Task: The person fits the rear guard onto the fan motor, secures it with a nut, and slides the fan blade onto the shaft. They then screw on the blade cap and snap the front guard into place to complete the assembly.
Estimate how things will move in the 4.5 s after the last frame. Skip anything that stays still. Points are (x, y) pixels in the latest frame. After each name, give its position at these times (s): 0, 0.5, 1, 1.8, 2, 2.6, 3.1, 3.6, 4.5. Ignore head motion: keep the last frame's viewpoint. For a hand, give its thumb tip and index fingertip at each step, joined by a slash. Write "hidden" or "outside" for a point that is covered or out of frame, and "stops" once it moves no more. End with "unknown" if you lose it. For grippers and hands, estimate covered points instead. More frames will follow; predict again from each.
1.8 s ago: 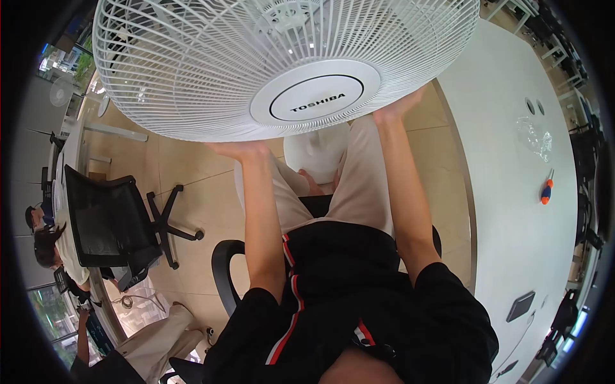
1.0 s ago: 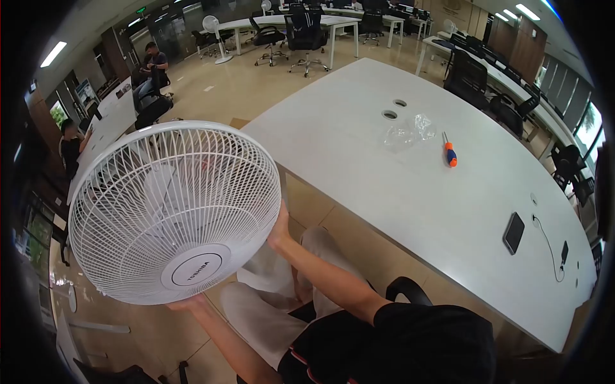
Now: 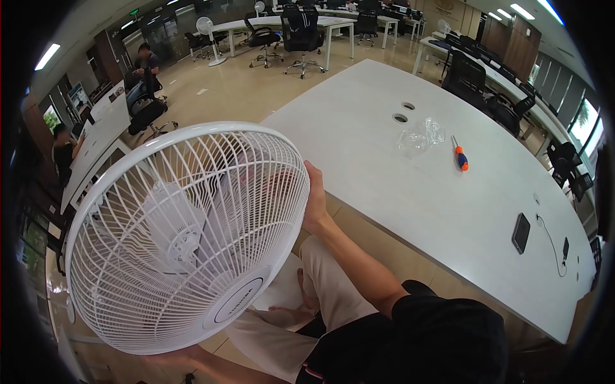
white Toshiba fan front guard: (192, 245) (194, 242) (198, 246) (196, 243) (201, 245) (202, 237) (205, 242) (202, 238) (178, 252)
left hand: (140, 343)/(134, 321) (143, 348)/(137, 325) (160, 363)/(151, 344) (185, 365)/(169, 356) (194, 367)/(177, 358) (186, 362)/(165, 349) (203, 369)/(183, 362) (193, 360)/(177, 354) (147, 354)/(140, 330)
right hand: (309, 162)/(277, 173) (308, 164)/(283, 167) (312, 167)/(289, 160) (306, 167)/(295, 160) (307, 159)/(292, 157) (309, 153)/(279, 159) (309, 151)/(284, 156) (307, 149)/(285, 150) (312, 173)/(285, 169)

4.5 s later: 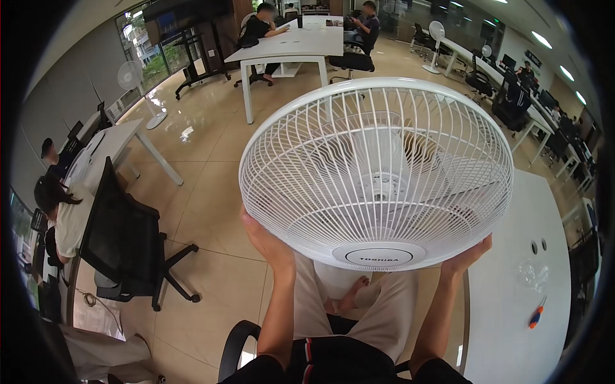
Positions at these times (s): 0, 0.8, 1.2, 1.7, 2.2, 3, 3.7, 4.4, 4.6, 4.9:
white Toshiba fan front guard: (377, 185) (377, 182) (382, 180) (376, 188) (377, 188) (365, 192) (353, 194) (349, 198) (351, 199) (358, 209)
left hand: (243, 216)/(254, 195) (262, 134)/(268, 128) (250, 143)/(267, 131) (264, 231)/(274, 210) (277, 230)/(288, 208) (307, 238)/(324, 217) (312, 233)/(328, 214) (314, 233)/(332, 216) (312, 231)/(329, 214) (292, 237)/(306, 215)
right hand: (489, 229)/(476, 209) (487, 228)/(477, 210) (487, 228)/(478, 209) (465, 241)/(457, 220) (462, 242)/(455, 222) (424, 245)/(421, 226) (421, 242)/(415, 224) (414, 242)/(409, 226) (419, 243)/(413, 227) (453, 240)/(446, 221)

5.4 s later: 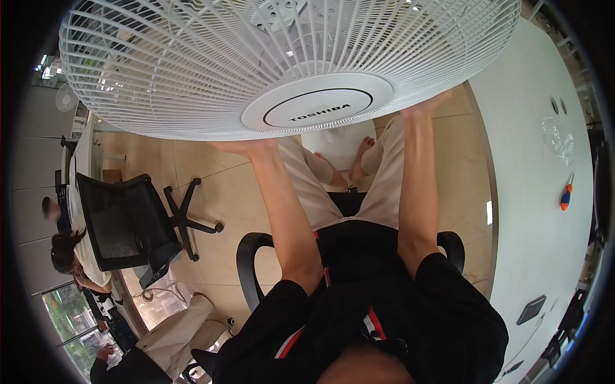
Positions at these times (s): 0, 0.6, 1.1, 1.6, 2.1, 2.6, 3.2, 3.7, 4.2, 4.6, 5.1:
white Toshiba fan front guard: (298, 60) (303, 65) (316, 58) (317, 54) (305, 39) (321, 1) (314, 8) (304, 39) (315, 55) (314, 61) (309, 55)
left hand: (201, 125)/(205, 91) (203, 118)/(208, 85) (207, 112)/(214, 86) (211, 117)/(217, 89) (214, 120)/(221, 90) (134, 134)/(141, 100) (138, 128)/(144, 100) (246, 127)/(259, 94) (280, 115)/(293, 95) (275, 121)/(292, 97) (268, 113)/(288, 84)
right hand: (451, 67)/(429, 45) (466, 67)/(450, 41) (461, 62)/(447, 43) (459, 65)/(444, 38) (456, 68)/(439, 47) (515, 23)/(481, 3) (510, 31)/(480, 18) (440, 78)/(424, 57) (384, 96)/(361, 78) (367, 121)/(347, 113) (383, 112)/(342, 101)

